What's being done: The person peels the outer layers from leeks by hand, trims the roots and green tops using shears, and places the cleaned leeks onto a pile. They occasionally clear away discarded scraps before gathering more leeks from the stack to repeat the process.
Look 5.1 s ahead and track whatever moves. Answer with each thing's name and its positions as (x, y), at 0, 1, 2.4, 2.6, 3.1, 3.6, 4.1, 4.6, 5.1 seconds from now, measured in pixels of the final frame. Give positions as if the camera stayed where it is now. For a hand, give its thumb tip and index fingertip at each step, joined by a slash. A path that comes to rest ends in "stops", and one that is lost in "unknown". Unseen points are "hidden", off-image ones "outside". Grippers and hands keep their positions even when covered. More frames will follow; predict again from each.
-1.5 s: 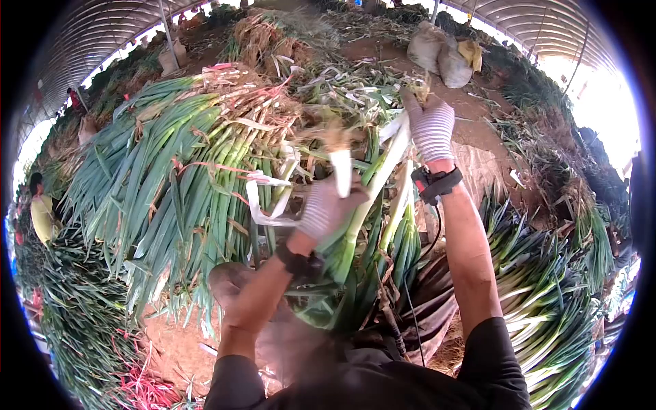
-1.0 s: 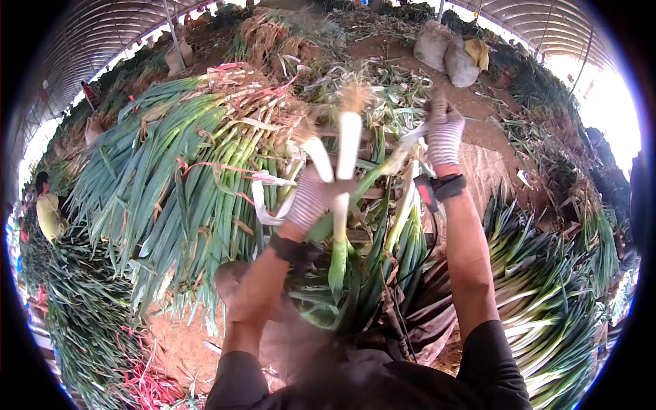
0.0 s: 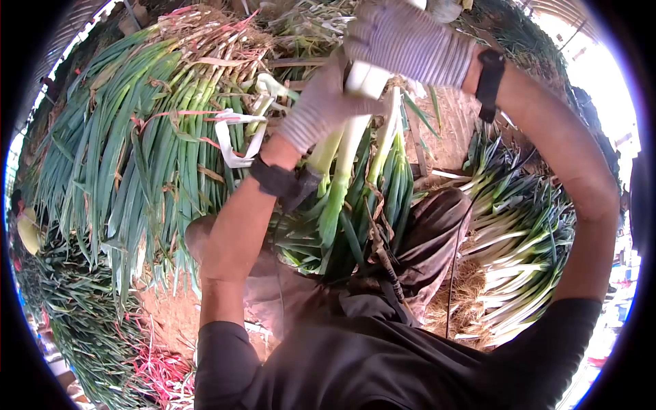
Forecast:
pair of peeled leeks: (343, 154) (440, 113) hidden hidden hidden hidden hidden hidden hidden
leek: (377, 164) (377, 164) (377, 164) (377, 164) (380, 161) (364, 117) (339, 133) (387, 132) (405, 144)
leek: (398, 156) (398, 156) (398, 156) (398, 156) (398, 156) (398, 156) (398, 156) (397, 142) (395, 128)
outer leek leaf: hidden hidden hidden hidden hidden hidden (335, 93) (283, 75) (280, 94)
left hand: (387, 112)/(364, 59) (367, 128)/(400, 118) (379, 146)/(382, 140) (353, 175)/(345, 175) (379, 197)/(366, 182) (313, 146)/(307, 139) (338, 61)/(333, 61) (233, 6)/(230, 6) (329, 161)/(323, 151)
right hand: (374, 29)/(357, 19) (492, 111)/(494, 107) (477, 393)/(474, 397) (506, 384)/(508, 388) (399, 165)/(403, 163) (358, 117)/(354, 121) (348, 117)/(333, 136) (378, 127)/(376, 133) (393, 145)/(401, 149)

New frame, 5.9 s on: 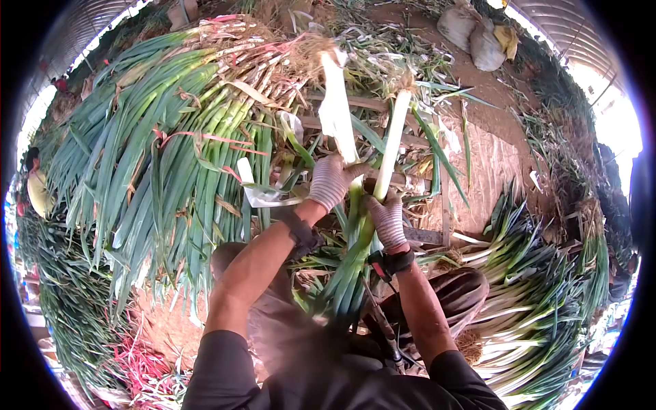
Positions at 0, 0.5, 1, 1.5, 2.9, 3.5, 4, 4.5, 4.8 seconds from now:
leek: (380, 193) (388, 202) (386, 201) (406, 212) (430, 205) (346, 184) (407, 229) (589, 352) outside
leek: (354, 179) (363, 199) (375, 192) (393, 205) (424, 204) (336, 197) (398, 241) (586, 355) outside
outer leek leaf: hidden hidden (366, 180) (304, 165) (359, 227) stops
left hand: (370, 166)/(358, 162) (364, 190)/(348, 183) (362, 195)/(364, 186) (291, 112)/(298, 107) (305, 62)/(293, 47) (391, 104)/(384, 98) (465, 257)/(473, 214) (303, 179)/(298, 165) (321, 211)/(306, 191)
right hand: (365, 196)/(365, 186) (377, 203)/(377, 189) (372, 208)/(375, 194) (389, 213)/(394, 209) (410, 222)/(415, 214) (472, 177)/(501, 135) (510, 163)/(510, 154) (562, 356)/(567, 354) (504, 408)/(504, 409)

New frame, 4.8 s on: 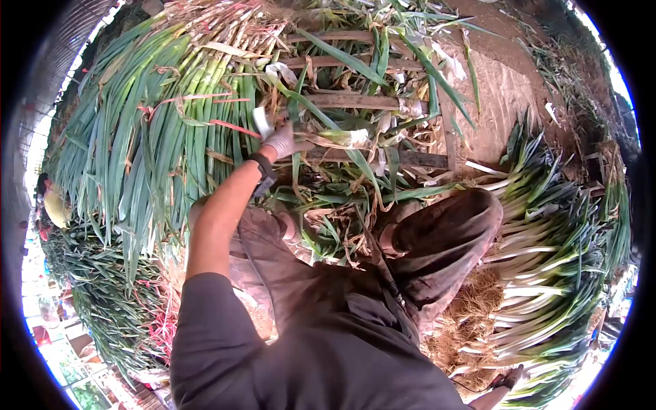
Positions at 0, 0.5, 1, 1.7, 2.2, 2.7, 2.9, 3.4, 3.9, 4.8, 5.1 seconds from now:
outer leek leaf: (341, 139) (340, 107) (345, 95) hidden hidden hidden hidden hidden hidden hidden hidden
handful of leek scraps: (299, 108) (308, 96) (335, 111) (386, 59) (372, 40) hidden hidden hidden hidden hidden hidden
heap of leek scraps: (333, 210) (333, 210) (333, 210) (333, 210) (333, 210) (333, 210) (333, 210) (337, 219) (330, 152) (322, 133) (322, 133)
left hand: (310, 144)/(294, 128) (293, 90)/(282, 86) (324, 105)/(314, 90) (383, 57)/(370, 50) (374, 29)/(374, 30) (312, 93)/(314, 86) (340, 174)/(340, 167) (324, 251)/(320, 245) (323, 175)/(318, 173) (319, 193)/(316, 192) (315, 214)/(312, 213)
right hand: (525, 365)/(524, 367) (559, 275)/(568, 270) (358, 161)/(371, 145) (413, 60)/(422, 60) (379, 51)/(377, 49) (395, 80)/(393, 79) (376, 166)/(374, 175) (385, 206)/(388, 205) (356, 146)/(359, 141) (339, 159)/(344, 148) (359, 171)/(358, 168)

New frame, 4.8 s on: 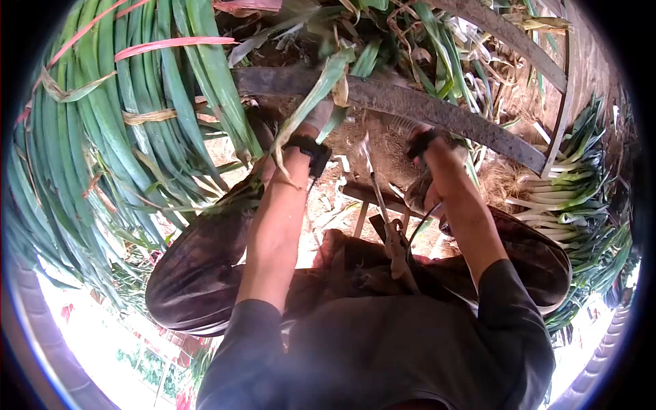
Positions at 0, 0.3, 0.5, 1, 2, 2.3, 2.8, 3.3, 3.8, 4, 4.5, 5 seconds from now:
long metal blade: hidden hidden hidden hidden (230, 229) (230, 216) (217, 206) (204, 197) (209, 208) (210, 213) (216, 226) hidden
left hand: (337, 112)/(332, 106) (329, 146)/(324, 141) (341, 184)/(333, 176) outside (262, 240)/(270, 242) (271, 225)/(271, 228) (252, 144)/(253, 142) (210, 203)/(207, 206) (249, 173)/(242, 169) (247, 190)/(237, 184) (248, 227)/(241, 223) (191, 275)/(186, 275)
right hand: (381, 74)/(392, 56) (408, 97)/(406, 88) (413, 148)/(415, 144) (431, 207)/(428, 188) (445, 188)/(436, 182) (427, 190)/(420, 182) (425, 186)/(420, 177) (424, 189)/(421, 179) (425, 199)/(424, 188) (419, 196)/(418, 186) (424, 272)/(417, 263) (539, 344)/(546, 334)

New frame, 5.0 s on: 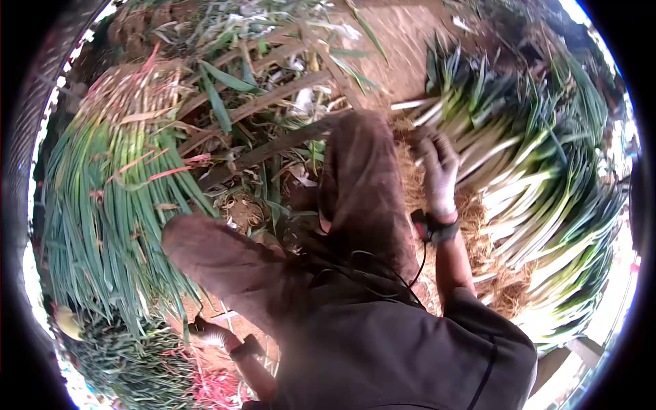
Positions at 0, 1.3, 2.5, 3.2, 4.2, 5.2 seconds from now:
left hand: (196, 317)/(193, 320) (257, 244)/(252, 244) (279, 227)/(281, 223) (245, 212)/(245, 210) (150, 236)/(120, 231) (155, 234)/(137, 232)
right hand: (421, 141)/(415, 131) (364, 171)/(372, 166) (305, 193)/(302, 178) (322, 168)/(319, 156) (171, 226)/(182, 203) (162, 219)/(168, 225)

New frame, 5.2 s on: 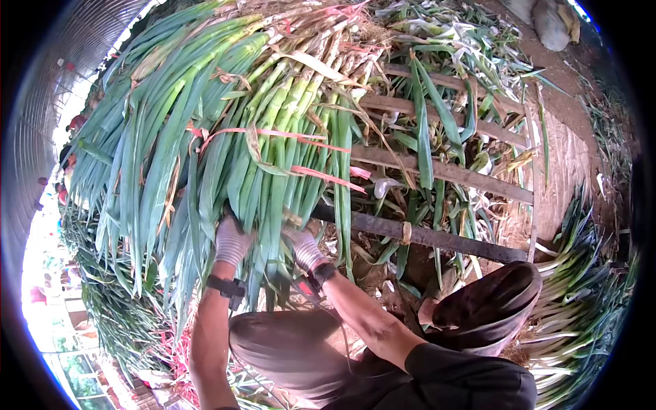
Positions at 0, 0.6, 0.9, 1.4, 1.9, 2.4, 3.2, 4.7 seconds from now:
bundle of unpeeled leeks: (282, 143) (386, 171) (490, 207) (373, 230) (410, 235) (402, 219) (396, 202) (389, 176)
left hand: (254, 229)/(228, 206) (412, 245)/(406, 241) (482, 280)/(481, 277) (306, 254)/(311, 242) (392, 307)/(387, 299) (363, 287)/(344, 246) (336, 221)/(334, 205) (378, 75)/(374, 74)
right hand: (280, 226)/(277, 228) (468, 231)/(453, 219) (550, 301)/(545, 277) (431, 300)/(424, 288) (522, 286)/(520, 277) (454, 227)/(469, 221) (465, 239)/(477, 223) (497, 207)/(497, 205)

